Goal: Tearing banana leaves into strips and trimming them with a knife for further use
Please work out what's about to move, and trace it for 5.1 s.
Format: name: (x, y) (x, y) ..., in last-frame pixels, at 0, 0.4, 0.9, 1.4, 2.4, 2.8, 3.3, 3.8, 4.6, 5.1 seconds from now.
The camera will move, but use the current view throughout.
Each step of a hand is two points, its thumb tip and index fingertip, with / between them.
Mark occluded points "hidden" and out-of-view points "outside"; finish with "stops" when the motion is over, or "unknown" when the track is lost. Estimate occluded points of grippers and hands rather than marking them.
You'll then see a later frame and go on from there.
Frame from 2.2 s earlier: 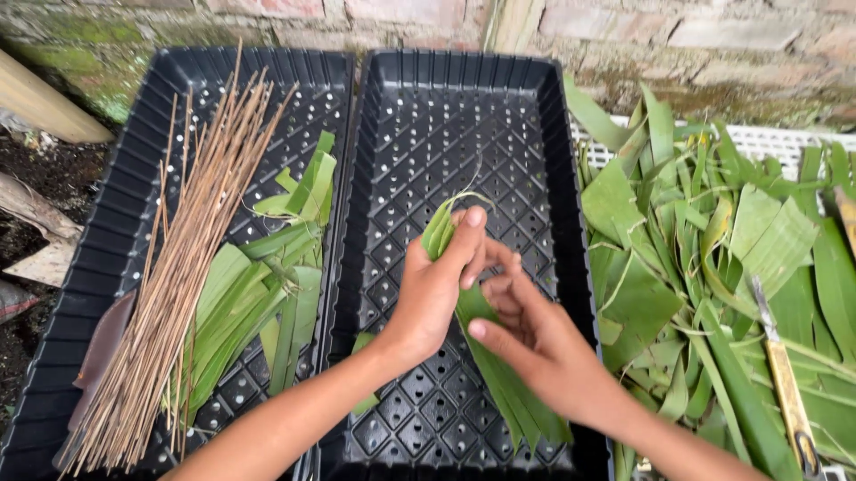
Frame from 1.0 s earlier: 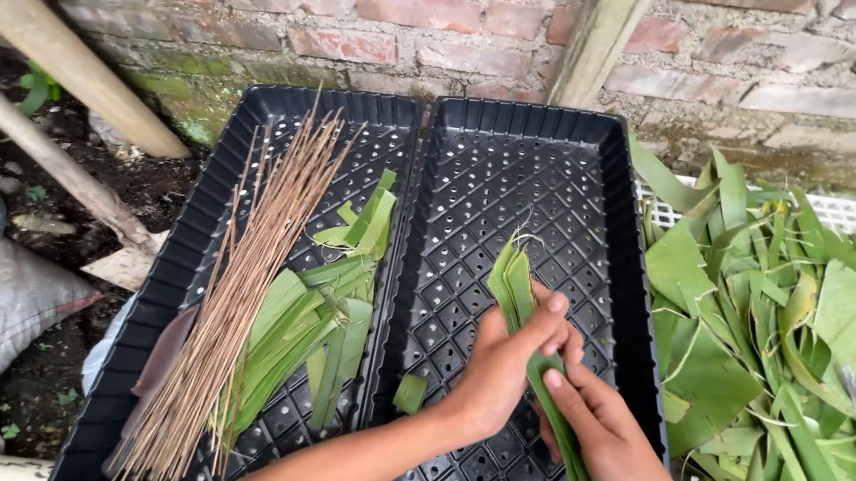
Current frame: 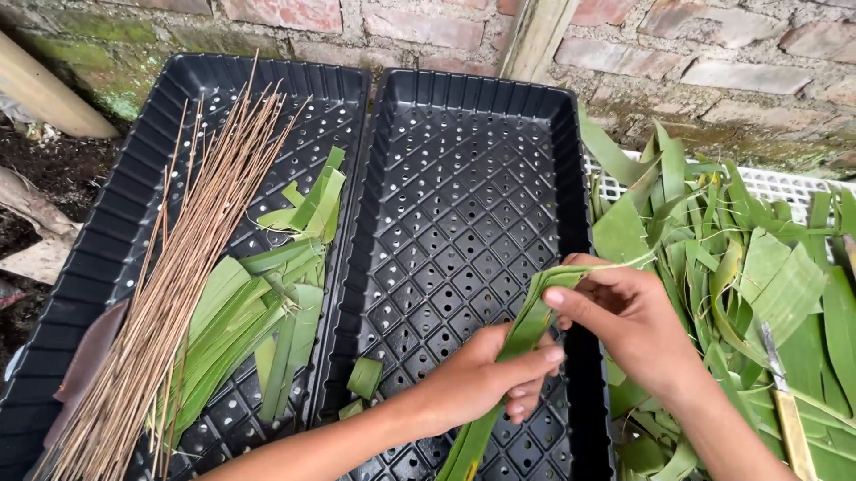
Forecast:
bundle of banana leaf strips: (508, 361) (514, 324) (537, 321) (514, 370) (496, 338) (499, 347) (502, 340) (510, 338) (705, 353) (674, 337)
yellow utility knife: (786, 408) (786, 408) (786, 408) (786, 408) (786, 408) (786, 408) (786, 408) (786, 408) (784, 407) (822, 411)
left hand: (561, 354)/(547, 368) (519, 356)/(510, 392) (515, 358)/(537, 361) (513, 323)/(540, 332) (502, 315)/(528, 294) (508, 337)/(531, 309) (503, 344)/(521, 352) (509, 340)/(520, 357) (707, 358)/(714, 383) (672, 337)/(661, 364)
right hand: (546, 296)/(550, 315) (552, 288)/(561, 309) (567, 279)/(576, 297) (537, 357)/(527, 349) (519, 360)/(505, 349) (515, 317)/(509, 315) (520, 310)/(527, 313) (535, 292)/(531, 304) (758, 414)/(779, 419) (792, 422)/(799, 396)

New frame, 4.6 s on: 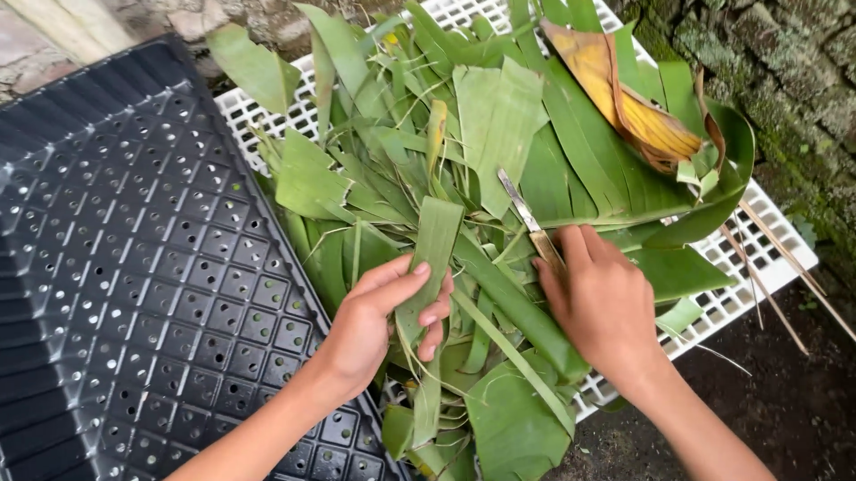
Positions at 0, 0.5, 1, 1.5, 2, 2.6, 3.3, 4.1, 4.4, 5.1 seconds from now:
bundle of banana leaf strips: (428, 265) (388, 272) (365, 291) (266, 366) (193, 411) (194, 412) (229, 412) (201, 416) (130, 458) outside
yellow utility knife: (546, 247) (525, 266) (494, 278) (296, 337) (174, 395) (202, 384) (384, 244) (389, 246) (393, 242) hidden
left hand: (429, 270)/(451, 287) (387, 272)/(384, 310) (357, 295)/(383, 324) (244, 380)/(282, 408) (168, 429)/(200, 464) (171, 437)/(193, 469) (213, 428)/(229, 455) (174, 427)/(210, 446) outside/(151, 467) outside
right hand: (542, 259)/(560, 251) (530, 277)/(523, 250) (507, 285)/(493, 261) (323, 329)/(335, 315) (214, 374)/(240, 360) (232, 369)/(256, 357) (383, 256)/(396, 240) (387, 263)/(399, 246) (391, 263)/(403, 242) outside

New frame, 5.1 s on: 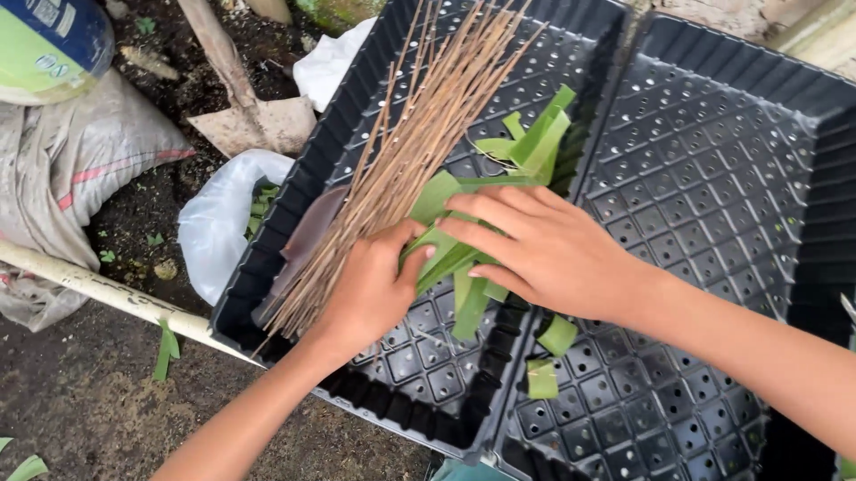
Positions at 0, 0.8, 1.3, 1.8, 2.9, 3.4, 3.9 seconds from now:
bundle of banana leaf strips: (435, 247) (429, 251) (414, 260) (400, 277) (417, 326) (443, 327) (513, 272)
pile of cut leaf strips: (475, 234) (475, 234) (453, 245) (446, 254) (468, 272) (480, 264) (492, 211)
left hand: (426, 249)/(432, 247) (385, 296)/(349, 232) (355, 293)/(352, 234) (328, 291)/(345, 233) (400, 307)/(391, 270) (448, 369)/(424, 313) (552, 380)/(543, 315)
right hand: (470, 274)/(444, 228) (413, 171)/(379, 138) (412, 249)/(397, 191) (401, 309)/(368, 232) (482, 327)/(423, 293) (490, 306)/(446, 281) (616, 321)/(605, 277)

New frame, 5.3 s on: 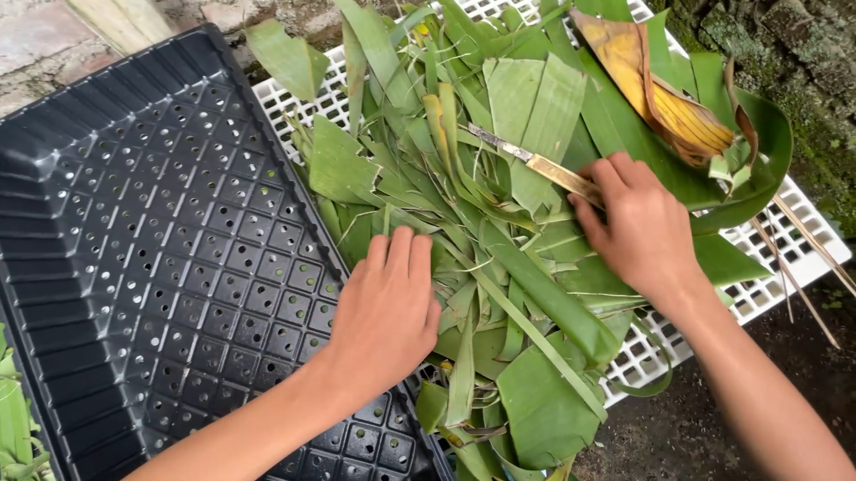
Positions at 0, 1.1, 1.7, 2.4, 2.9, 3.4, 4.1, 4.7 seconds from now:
yellow utility knife: (555, 172) (553, 183) (553, 190) (520, 234) stops
leaf piece with brown speckles: (344, 167) (371, 219) (369, 202) (336, 176) stops
left hand: (423, 299)/(422, 267) (279, 183)/(255, 160) (299, 159)/(292, 147) (526, 257)/(533, 223) (437, 296)/(485, 283) (464, 275)/(485, 245) (499, 333)/(505, 322) (471, 324)/(476, 295)
right hand: (575, 198)/(589, 186) (570, 207)/(585, 205) (566, 214)/(564, 195) (595, 236)/(584, 202) (590, 225)/(580, 191) (614, 325)/(602, 273) (626, 321)/(613, 293) (665, 283)/(635, 250)

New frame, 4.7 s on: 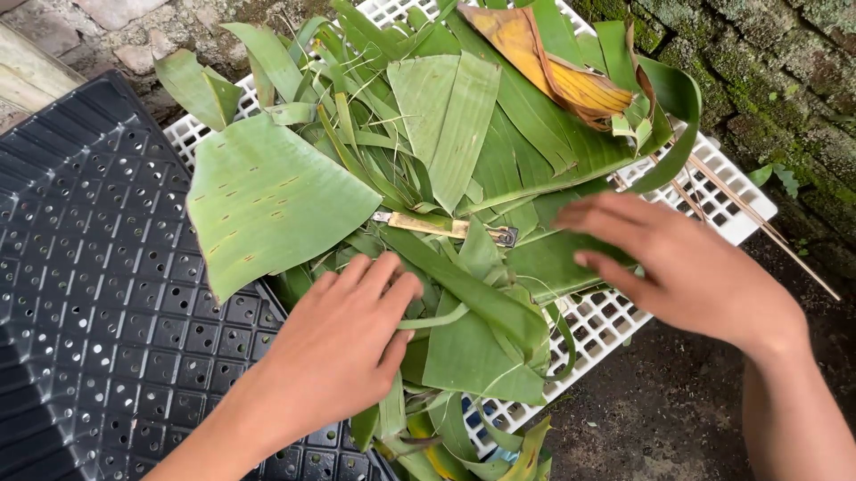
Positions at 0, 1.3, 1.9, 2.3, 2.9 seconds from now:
large banana leaf with yellowed end: (548, 127) (548, 127) (547, 133) (538, 174) (455, 162)
left hand: (403, 332)/(408, 302) (439, 183)/(443, 160) (426, 207)/(414, 177) (397, 196)/(392, 176) (223, 124)/(348, 108)
right hand: (585, 266)/(555, 236) (491, 212)/(498, 191) (513, 205)/(528, 200) (606, 211)/(590, 208) (663, 223)/(626, 194)

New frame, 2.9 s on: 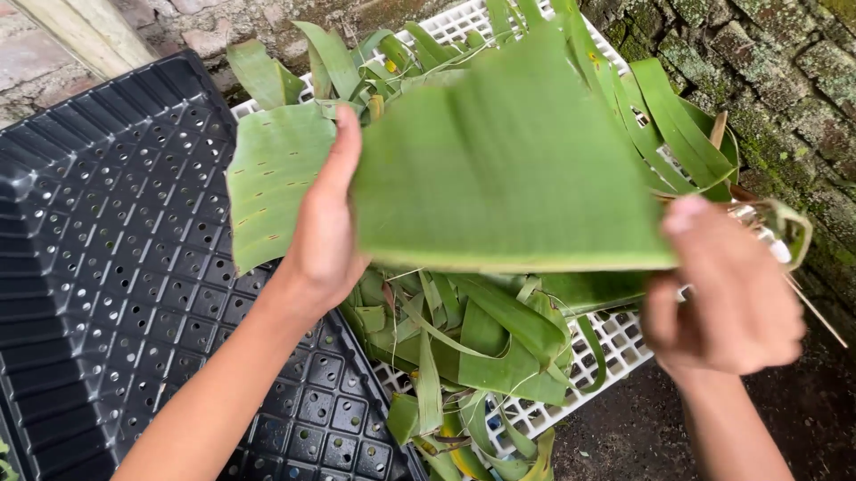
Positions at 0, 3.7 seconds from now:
large banana leaf with yellowed end: (522, 174) (254, 269)
left hand: (340, 110)/(432, 113) (192, 60)/(160, 134)
right hand: (712, 250)/(683, 219) (584, 319)/(571, 294)

